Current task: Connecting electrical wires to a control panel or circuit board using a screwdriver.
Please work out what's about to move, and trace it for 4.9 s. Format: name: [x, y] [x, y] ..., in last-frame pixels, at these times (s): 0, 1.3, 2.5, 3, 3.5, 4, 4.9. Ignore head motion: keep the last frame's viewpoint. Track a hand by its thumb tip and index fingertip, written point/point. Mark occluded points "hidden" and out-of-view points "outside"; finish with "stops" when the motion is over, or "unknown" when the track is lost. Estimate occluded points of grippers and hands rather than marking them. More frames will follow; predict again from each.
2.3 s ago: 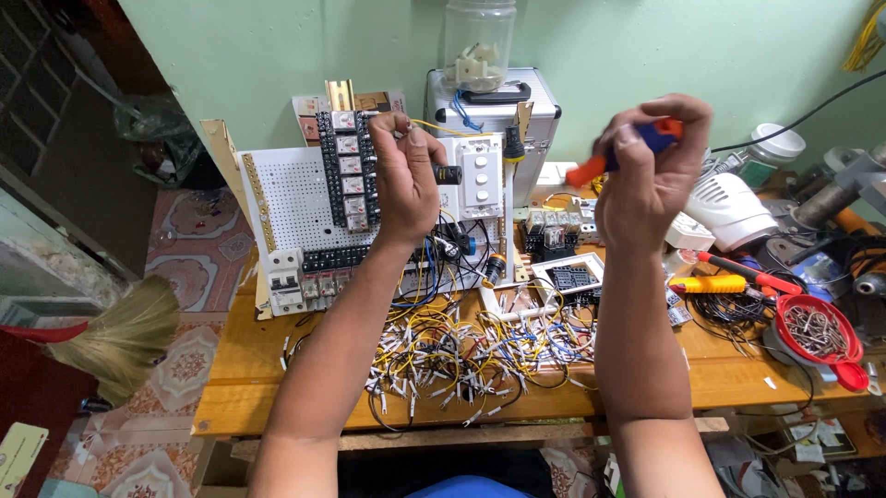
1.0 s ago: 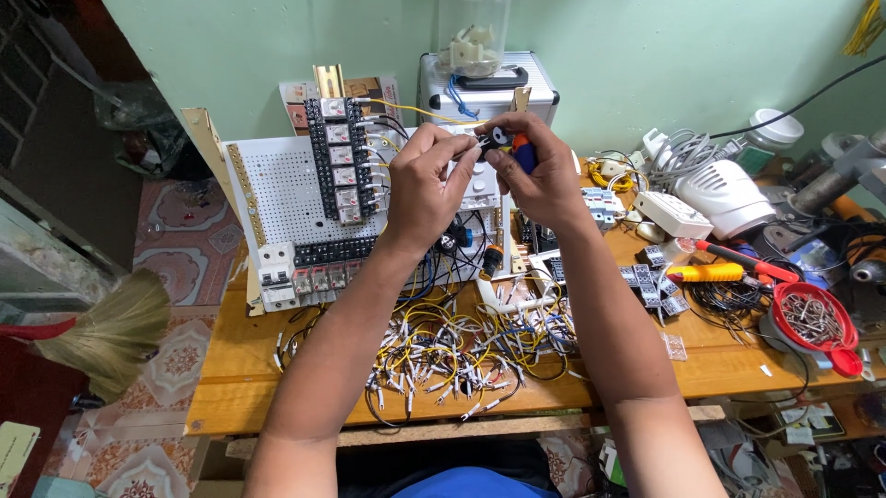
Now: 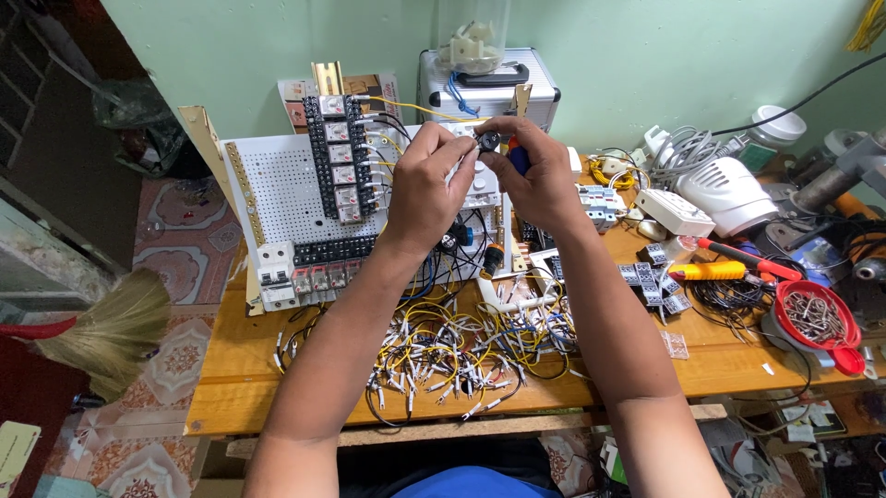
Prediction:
blue and orange screwdriver: [518, 158] [526, 174] [621, 164] [606, 161] [568, 187] [583, 173] [578, 177]
black cylindrical indicator light: [489, 141] [484, 154] [482, 155] [482, 158] [487, 172] stops
left hand: [475, 148]/[478, 139] [492, 165]/[486, 125] [488, 164]/[489, 145] [477, 167]/[489, 150] [481, 180]/[488, 170] stops
right hand: [490, 151]/[485, 128] [499, 166]/[488, 146] [605, 159]/[631, 141] [601, 165]/[644, 152] [553, 192]/[565, 175] [559, 178]/[597, 137] [548, 188]/[592, 147]

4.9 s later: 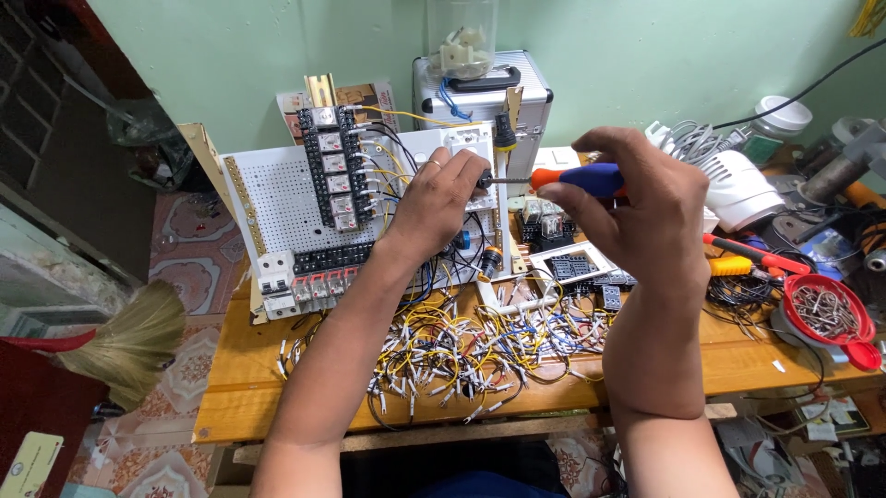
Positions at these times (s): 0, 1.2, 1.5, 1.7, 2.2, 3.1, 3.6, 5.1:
blue and orange screwdriver: [570, 180] [572, 176] [576, 175] [604, 161] [524, 178] [524, 170] [519, 173] [514, 172]
short white wire: hidden hidden hidden hidden [456, 177] [434, 185] [437, 183] [445, 173]
left hand: [476, 183]/[481, 179] [474, 182]/[484, 176] [473, 179]/[487, 174] [478, 186]/[487, 166] [484, 178]/[485, 156] [476, 164]/[478, 163] stops
right hand: [541, 192]/[584, 150] [549, 171]/[592, 163] [554, 155]/[595, 165] [566, 153]/[618, 133] [486, 180]/[479, 161] [498, 174]/[498, 154] [493, 179]/[492, 160] [492, 176]/[490, 158]

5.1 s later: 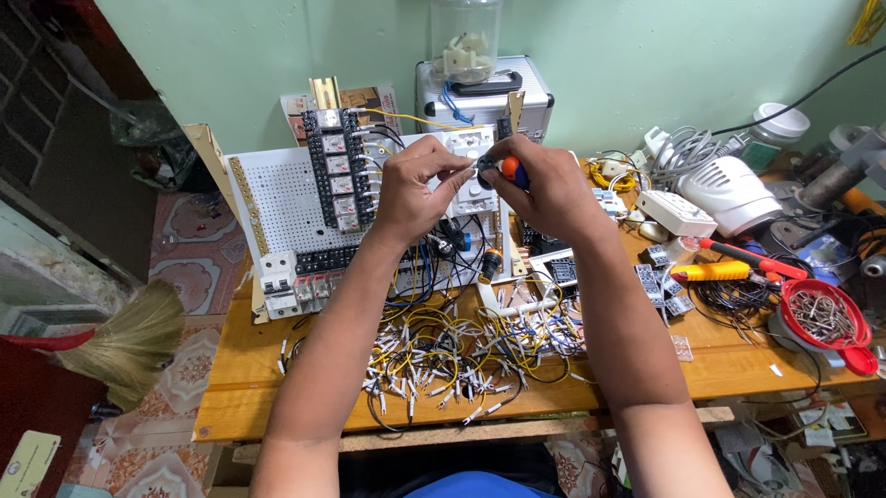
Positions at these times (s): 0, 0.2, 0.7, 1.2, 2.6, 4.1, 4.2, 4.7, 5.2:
blue and orange screwdriver: [514, 173] [515, 174] [544, 246] [448, 336] [523, 257] [588, 237] [589, 243] [537, 240] [548, 232]
black cylindrical indicator light: [486, 172] [485, 173] [459, 203] [448, 233] [476, 261] [458, 247] [461, 251] stops
short white wire: [446, 173] [453, 171] [423, 228] [418, 231] hidden hidden hidden hidden hidden
left hand: [472, 163]/[476, 162] [478, 171]/[481, 160] [452, 195]/[446, 194] [426, 233]/[433, 224] [477, 272]/[494, 243] [470, 264]/[474, 228] [471, 263]/[479, 229] [472, 267]/[483, 239] [466, 262]/[478, 236]
right hand: [492, 176]/[490, 158] [489, 180]/[489, 160] [508, 256]/[517, 236] [442, 350]/[454, 330] [489, 260]/[491, 261] [604, 241]/[573, 211] [616, 265]/[593, 213] [528, 260]/[533, 220] [528, 246]/[544, 210]

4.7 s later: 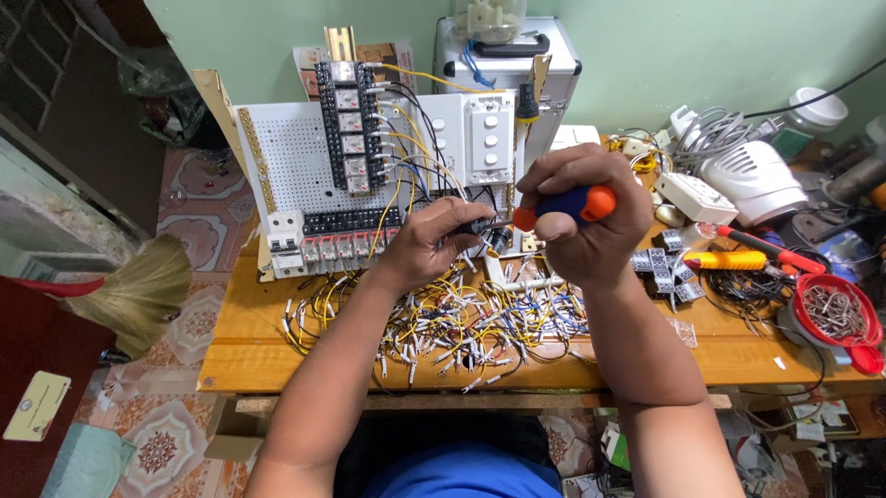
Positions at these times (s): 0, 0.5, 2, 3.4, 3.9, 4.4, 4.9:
blue and orange screwdriver: [554, 209] [566, 202] [572, 198] [492, 199] [502, 188] [497, 215] [498, 215]
black cylindrical indicator light: [475, 225] [474, 222] [477, 224] [432, 196] [429, 189] [431, 189] [437, 189]
black wire with white ferrules: hidden hidden hidden [448, 195] [453, 190] [444, 226] [444, 229]
left hand: [482, 237]/[495, 209] [475, 232]/[489, 206] [478, 232]/[491, 208] [424, 204]/[439, 171] [430, 197]/[432, 162] [441, 208]/[430, 160] [430, 197]/[440, 156]
right hand: [543, 228]/[551, 188] [544, 215]/[563, 178] [551, 189]/[562, 172] [454, 211]/[450, 191] [457, 186]/[460, 180] [448, 216]/[450, 216] [453, 213]/[457, 215]

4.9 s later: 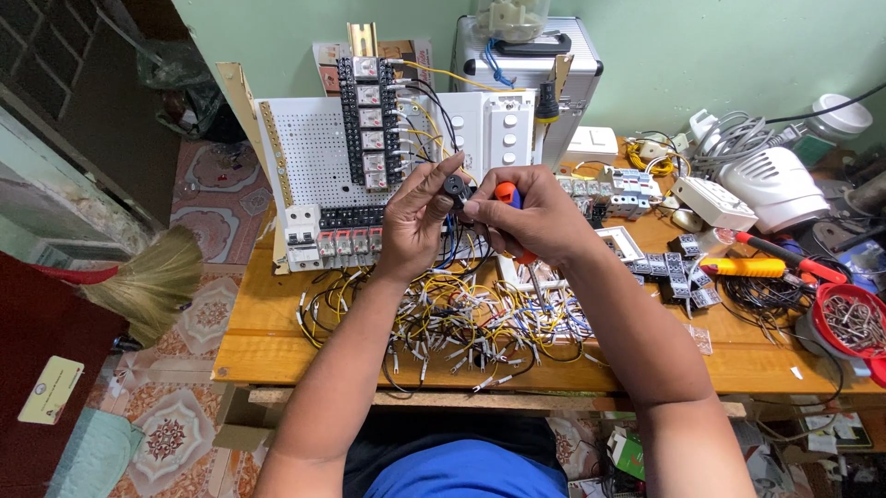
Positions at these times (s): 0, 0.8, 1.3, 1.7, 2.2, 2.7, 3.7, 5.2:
blue and orange screwdriver: [515, 216] [519, 214] [519, 190] [517, 189] [553, 169] [604, 197] [524, 223] [531, 219]
black cylindrical indicator light: [454, 188] [456, 193] [455, 198] [451, 201] [451, 205] [452, 202] [461, 208] [460, 207]
black wire with white ferrules: [460, 228] [461, 231] [465, 233] [463, 235] [469, 203] [471, 201] hidden hidden
left hand: [447, 196]/[459, 155] [458, 198]/[463, 170] [471, 203]/[464, 185] [470, 202]/[469, 189] [469, 200]/[474, 193] [470, 209]/[469, 186] [464, 209]/[474, 197] [465, 208]/[475, 195]
right hand: [470, 212]/[474, 215] [474, 210]/[479, 213] [476, 202]/[481, 202] [471, 199]/[477, 190] [524, 185]/[521, 156] [603, 203]/[636, 184] [504, 232]/[513, 213] [522, 227]/[529, 203]

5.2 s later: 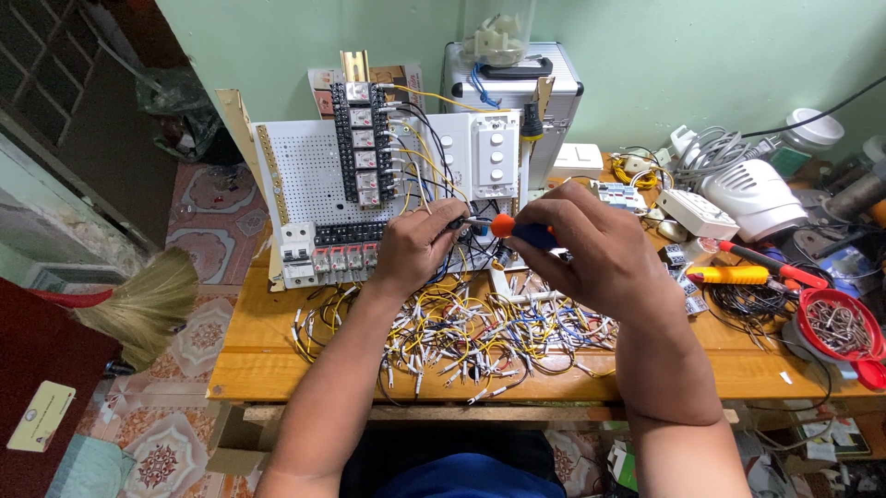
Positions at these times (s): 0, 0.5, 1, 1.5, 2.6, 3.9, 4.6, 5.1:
blue and orange screwdriver: [523, 232] [512, 242] [514, 241] [527, 221] [550, 244] [524, 271] [507, 240] [507, 241]
black cylindrical indicator light: [455, 223] [457, 222] [459, 222] [462, 225] [449, 232] [470, 257] [391, 264] [349, 273]
short white wire: [421, 184] [421, 184] [418, 184] [421, 187] hidden hidden [437, 210] [405, 221]
black wire with white ferrules: hidden hidden hidden hidden hidden [490, 253] [366, 186] [277, 200]
left hand: [461, 224]/[470, 211] [461, 223]/[469, 213] [461, 222]/[469, 212] [464, 228]/[471, 215] [471, 237]/[468, 215] [481, 263]/[507, 235] [373, 199]/[379, 184] [298, 212]/[294, 204]
right hand: [515, 240]/[521, 217] [518, 255]/[503, 251] [509, 248]/[511, 237] [506, 225]/[529, 199] [535, 250]/[526, 241] [489, 262]/[492, 259] [488, 242]/[492, 221] [483, 255]/[492, 221]

